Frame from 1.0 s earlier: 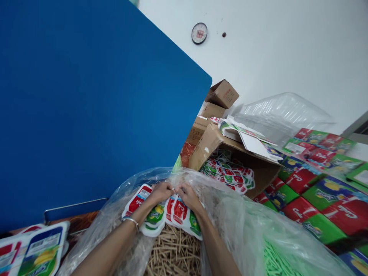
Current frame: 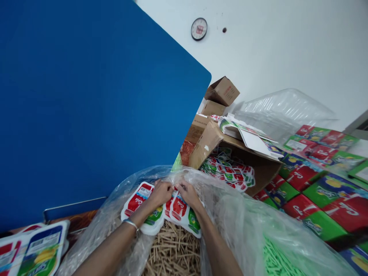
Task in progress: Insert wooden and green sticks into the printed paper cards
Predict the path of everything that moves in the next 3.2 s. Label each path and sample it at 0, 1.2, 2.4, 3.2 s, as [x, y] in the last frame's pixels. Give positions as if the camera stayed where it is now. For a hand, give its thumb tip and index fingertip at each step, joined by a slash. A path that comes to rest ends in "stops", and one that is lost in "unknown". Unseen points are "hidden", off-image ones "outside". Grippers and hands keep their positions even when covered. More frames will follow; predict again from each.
stack of printed cards: [183, 212] [185, 207] [184, 205] [191, 207]
left hand: [176, 191]/[174, 187] [175, 198]/[174, 189] [171, 185]/[171, 179] [141, 191]/[138, 189]
right hand: [174, 183]/[174, 181] [180, 217]/[177, 201] [180, 210]/[174, 196] [169, 207]/[164, 198]

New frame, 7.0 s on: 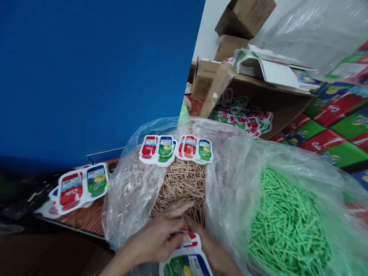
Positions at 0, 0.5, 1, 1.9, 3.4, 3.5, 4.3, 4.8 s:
printed cola and Sprite card: [185, 261] [184, 258] [189, 255] [141, 200] hidden hidden [165, 229] [168, 226]
bunch of wooden sticks: hidden [199, 206] [197, 211] hidden [192, 209] [192, 209] [201, 222] [202, 222]
left hand: [184, 237]/[190, 241] [185, 242]/[187, 248] [184, 239]/[181, 250] [138, 196]/[131, 193] unknown

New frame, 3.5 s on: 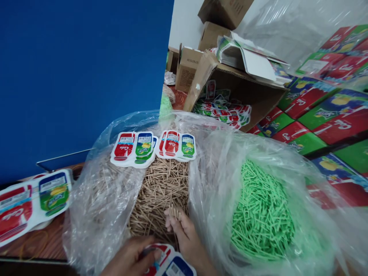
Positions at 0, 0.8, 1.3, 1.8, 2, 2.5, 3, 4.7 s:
printed cola and Sprite card: hidden [144, 240] [146, 237] [160, 249] [165, 254] [167, 253] [164, 258] [169, 238]
bunch of wooden sticks: [173, 214] [183, 226] [185, 226] [189, 221] [195, 214] [190, 211] [178, 216] hidden
right hand: [172, 215]/[163, 215] [182, 227]/[174, 215] [183, 229]/[175, 215] [191, 220]/[183, 211] [195, 211]/[188, 208] [189, 203]/[182, 203] [171, 218]/[162, 218] [188, 229]/[180, 228]

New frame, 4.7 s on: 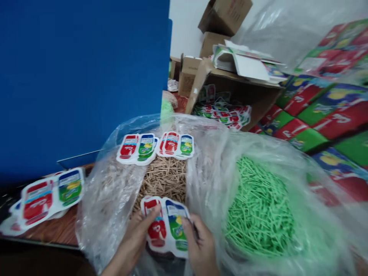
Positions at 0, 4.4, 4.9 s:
right hand: [183, 219]/[177, 219] [237, 239]/[233, 228] [243, 240]/[231, 234]

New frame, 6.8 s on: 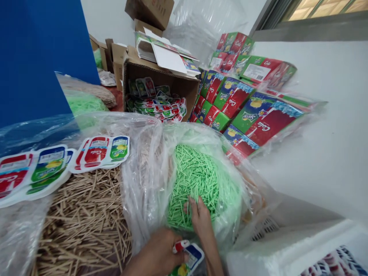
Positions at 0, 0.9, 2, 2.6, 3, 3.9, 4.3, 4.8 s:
printed cola and Sprite card: [186, 258] [190, 251] [113, 228] [92, 241] [76, 251] [70, 262] [78, 262] [87, 266]
bunch of green sticks: [194, 203] hidden [187, 210] [193, 218] [156, 247] [131, 250] stops
left hand: [184, 257]/[182, 263] [179, 245]/[192, 244] [121, 216]/[111, 208] unknown
right hand: [190, 197]/[188, 200] [183, 231]/[179, 214] [186, 211]/[180, 217] [187, 216]/[178, 219] [150, 245]/[136, 248] [125, 250]/[115, 254] stops

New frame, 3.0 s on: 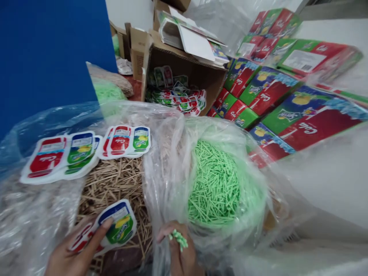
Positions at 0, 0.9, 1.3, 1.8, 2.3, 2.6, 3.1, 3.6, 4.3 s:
printed cola and Sprite card: [106, 229] [102, 239] [109, 239] [115, 243] [122, 242] [133, 241] [129, 247] [123, 254] [103, 248]
bunch of green sticks: [179, 239] [154, 237] [155, 237] [156, 237] [168, 221] [162, 216] [154, 217] hidden hidden
left hand: [105, 220]/[103, 221] [110, 230]/[107, 240] [114, 232]/[112, 236] [117, 238]/[120, 234] [129, 232]/[125, 243] [137, 236]/[130, 249] [140, 237]/[136, 245] [135, 248]/[136, 245] [100, 250]/[103, 240]
right hand: [174, 236]/[160, 237] [149, 236]/[139, 238] [149, 237]/[140, 236] [149, 237]/[140, 236] [159, 223]/[149, 229] [155, 215]/[146, 217] [146, 217]/[136, 219] [147, 242]/[137, 226] [111, 243]/[116, 225]

